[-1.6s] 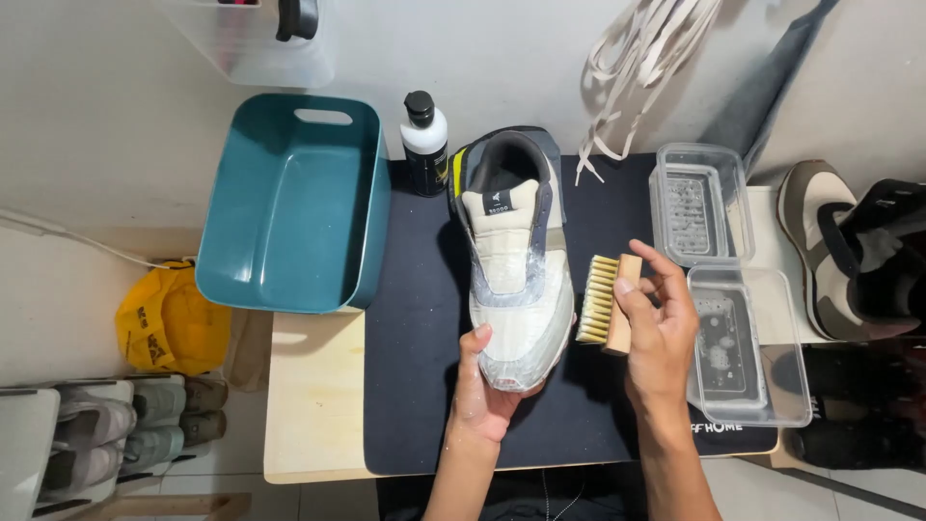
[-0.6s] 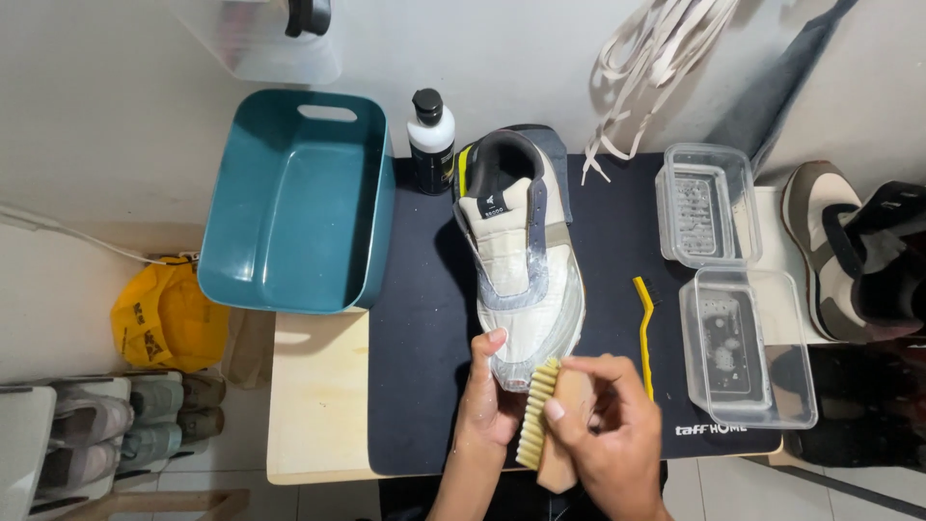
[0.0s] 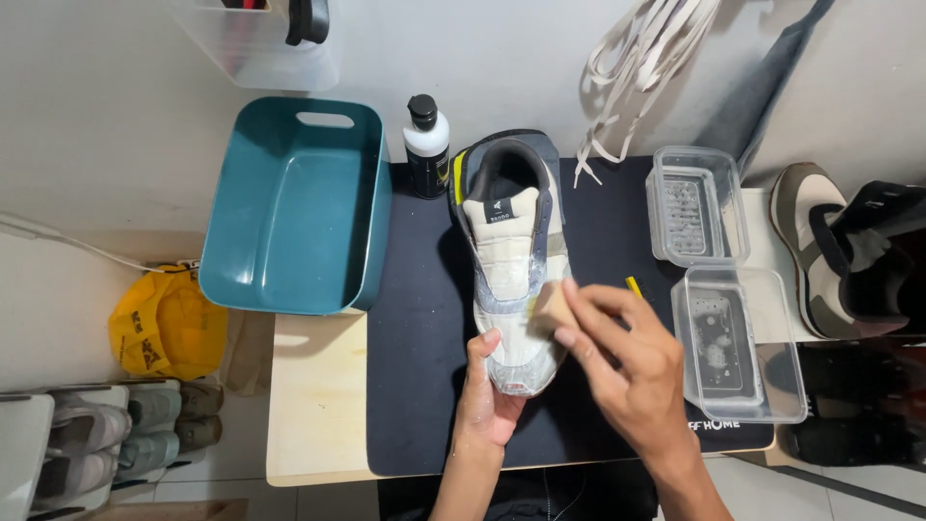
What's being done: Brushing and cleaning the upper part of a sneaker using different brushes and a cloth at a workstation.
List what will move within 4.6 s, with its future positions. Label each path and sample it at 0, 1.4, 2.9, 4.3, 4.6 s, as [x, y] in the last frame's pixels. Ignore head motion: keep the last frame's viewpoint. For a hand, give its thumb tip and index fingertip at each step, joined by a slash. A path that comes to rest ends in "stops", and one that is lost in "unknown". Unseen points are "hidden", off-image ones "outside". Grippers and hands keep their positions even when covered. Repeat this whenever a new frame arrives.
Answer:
white and grey unlaced sneaker: [512, 268] [524, 275] [563, 282] [532, 278] [532, 282]
wooden scrub brush: [550, 310] [581, 293] [567, 380] [496, 422] [519, 324]
left hand: [494, 331]/[522, 308] [498, 339]/[528, 320] [498, 336]/[577, 320] [469, 388]/[477, 351] [483, 362]/[517, 358]
right hand: [563, 329]/[569, 285] [600, 310]/[596, 282] [597, 404]/[586, 349] [520, 442]/[476, 418] [533, 344]/[519, 326]

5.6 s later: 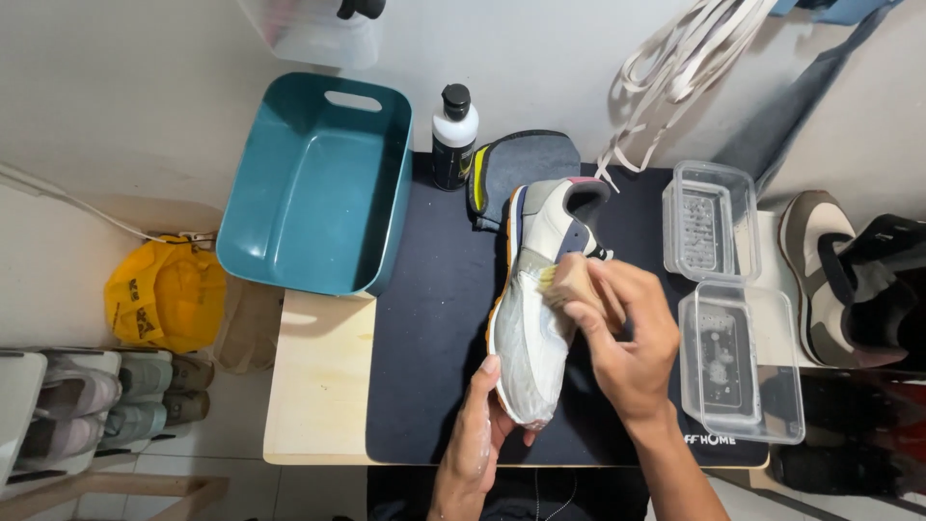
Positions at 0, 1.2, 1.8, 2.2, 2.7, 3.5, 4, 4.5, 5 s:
white and grey unlaced sneaker: [538, 294] [578, 279] [573, 279] [549, 281] [545, 290] [530, 286] [527, 284] stops
wooden scrub brush: [572, 285] [539, 380] [544, 383] [549, 376] [593, 275] [526, 402] [530, 384] [546, 342] [560, 307]
left hand: [494, 356]/[538, 363] [531, 373]/[524, 314] [519, 374]/[537, 334] [497, 366]/[532, 356] [484, 326]/[547, 311] [478, 318]/[526, 302] [472, 317]/[525, 315] [474, 312]/[538, 303] [459, 312]/[537, 300]
right hand: [576, 301]/[595, 269] [548, 414]/[529, 383] [546, 395]/[536, 377] [544, 400]/[567, 357] [594, 294]/[618, 260] [548, 419]/[506, 407] [549, 398]/[514, 383] [572, 358]/[556, 342] [574, 324]/[583, 304]

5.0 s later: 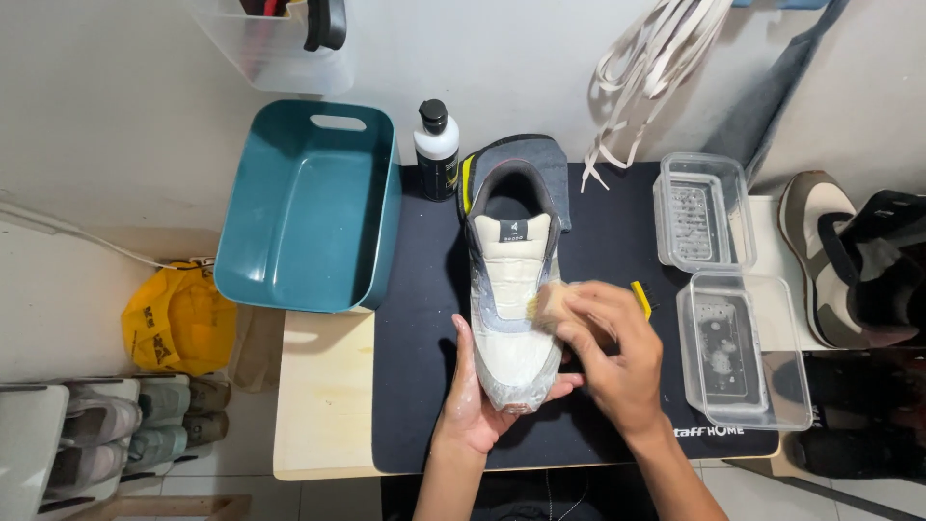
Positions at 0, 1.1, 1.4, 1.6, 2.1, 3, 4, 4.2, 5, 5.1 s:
wooden scrub brush: [550, 307] [467, 365] [499, 259] [460, 355] [478, 327] [482, 354] [548, 319] [569, 273] [548, 326] [562, 294]
left hand: [452, 318]/[531, 300] [458, 327]/[506, 313] [471, 309]/[533, 292] [464, 318]/[516, 325] [478, 327]/[533, 329] [463, 324]/[528, 333] [462, 323]/[532, 303] [457, 324]/[549, 325] [464, 323]/[532, 305] [464, 326]/[554, 323]
right hand: [565, 322]/[572, 302] [492, 376]/[471, 359] [510, 277]/[508, 253] [485, 360]/[459, 344] [489, 342]/[482, 312] [497, 360]/[497, 340] [559, 340]/[573, 324] [577, 296]/[594, 283] [556, 349]/[555, 319] [571, 308]/[571, 287]

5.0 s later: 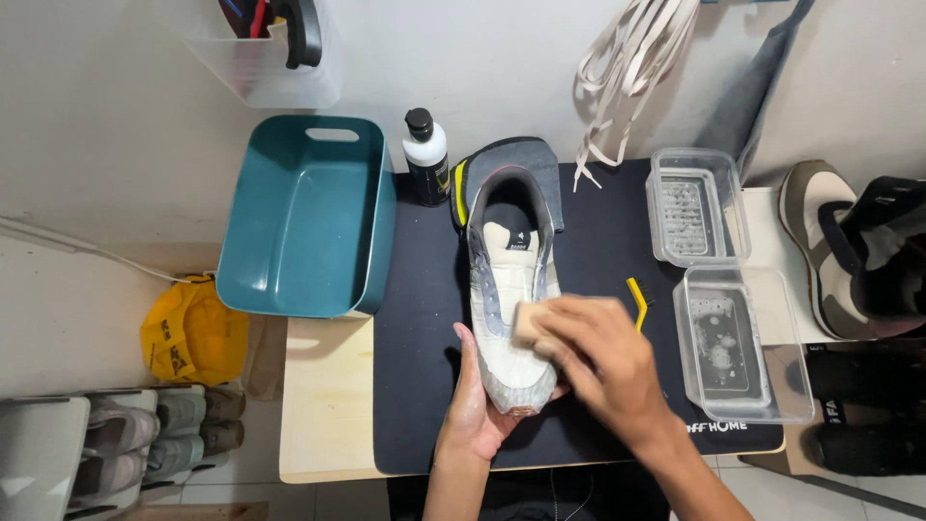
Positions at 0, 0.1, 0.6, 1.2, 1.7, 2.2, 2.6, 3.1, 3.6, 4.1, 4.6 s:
white and grey unlaced sneaker: [512, 291] [515, 290] [527, 292] [516, 304] [516, 304] [516, 304] [519, 303] [518, 308] [518, 310] [569, 301] [613, 368]
wooden scrub brush: [534, 324] [548, 292] [619, 345] [622, 364] [611, 369] [604, 380] [574, 408] [573, 405] [591, 396] [700, 372] [759, 360]
left hand: [455, 324]/[525, 305] [455, 327]/[546, 322] [453, 348]/[518, 329] [457, 355]/[461, 365] [533, 273]/[538, 249] [529, 213]/[522, 228] [562, 226]/[515, 249] [559, 279]/[518, 253] [565, 263]/[516, 242] [585, 281]/[532, 255] [623, 362]/[547, 321]
right hand: [543, 346]/[540, 317] [557, 305]/[556, 285] [650, 348]/[648, 316] [645, 355]/[611, 325] [642, 357]/[603, 330] [630, 364]/[585, 340] [589, 388]/[548, 357] [587, 387]/[547, 358] [609, 376]/[566, 358] [737, 366]/[693, 327] [817, 374]/[788, 317]

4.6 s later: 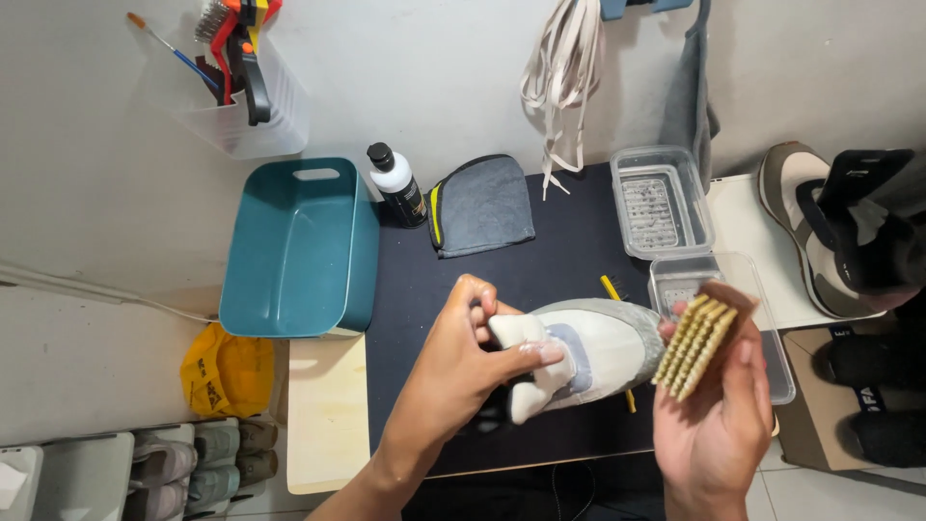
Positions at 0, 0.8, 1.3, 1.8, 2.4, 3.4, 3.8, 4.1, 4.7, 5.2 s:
white and grey unlaced sneaker: [561, 359] [499, 384] [498, 384] [496, 379] [488, 353] [490, 351] [490, 354] [491, 353] [482, 353] [478, 348]
wooden scrub brush: [700, 340] [735, 325] [696, 320] [720, 313] [716, 324] [723, 326] [721, 326] [623, 316] [519, 320] [492, 346]
left hand: [557, 350]/[490, 320] [487, 414]/[459, 382] [478, 415]/[484, 374] [471, 373]/[495, 361] [464, 344]/[481, 326] [460, 346]/[482, 326] [464, 360]/[480, 334] [459, 354]/[480, 328] [444, 348]/[483, 321] [445, 351]/[480, 320]
right hand: [747, 347]/[726, 296] [731, 319]/[772, 295] [684, 322]/[726, 296] [706, 316]/[757, 293] [709, 321]/[754, 292] [711, 323]/[754, 301] [713, 321]/[762, 294] [640, 340]/[648, 289] [550, 325]/[531, 300] [510, 371]/[508, 324]

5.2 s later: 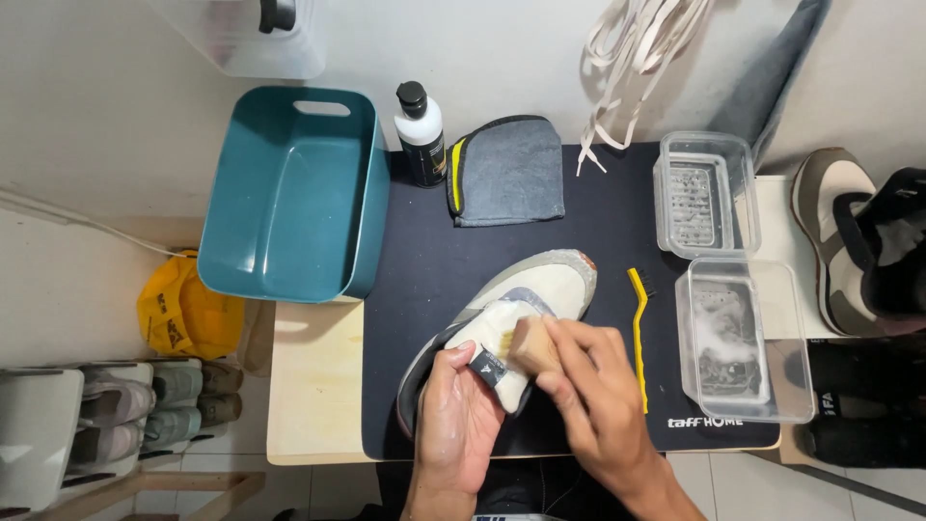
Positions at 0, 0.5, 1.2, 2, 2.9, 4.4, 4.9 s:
wooden scrub brush: [530, 344] [509, 346] [498, 376] [503, 361] [548, 283] [555, 298] [525, 336]
left hand: [470, 340]/[507, 306] [470, 347]/[507, 310] [460, 344]/[481, 352] [460, 341]/[497, 306] [482, 349]/[510, 306] [447, 343]/[525, 302] [460, 351]/[545, 321]
right hand: [549, 376]/[550, 321] [528, 370]/[521, 332] [506, 400]/[493, 363] [521, 389]/[512, 353] [553, 302]/[547, 270] [531, 314]/[553, 262] [516, 345]/[510, 316]

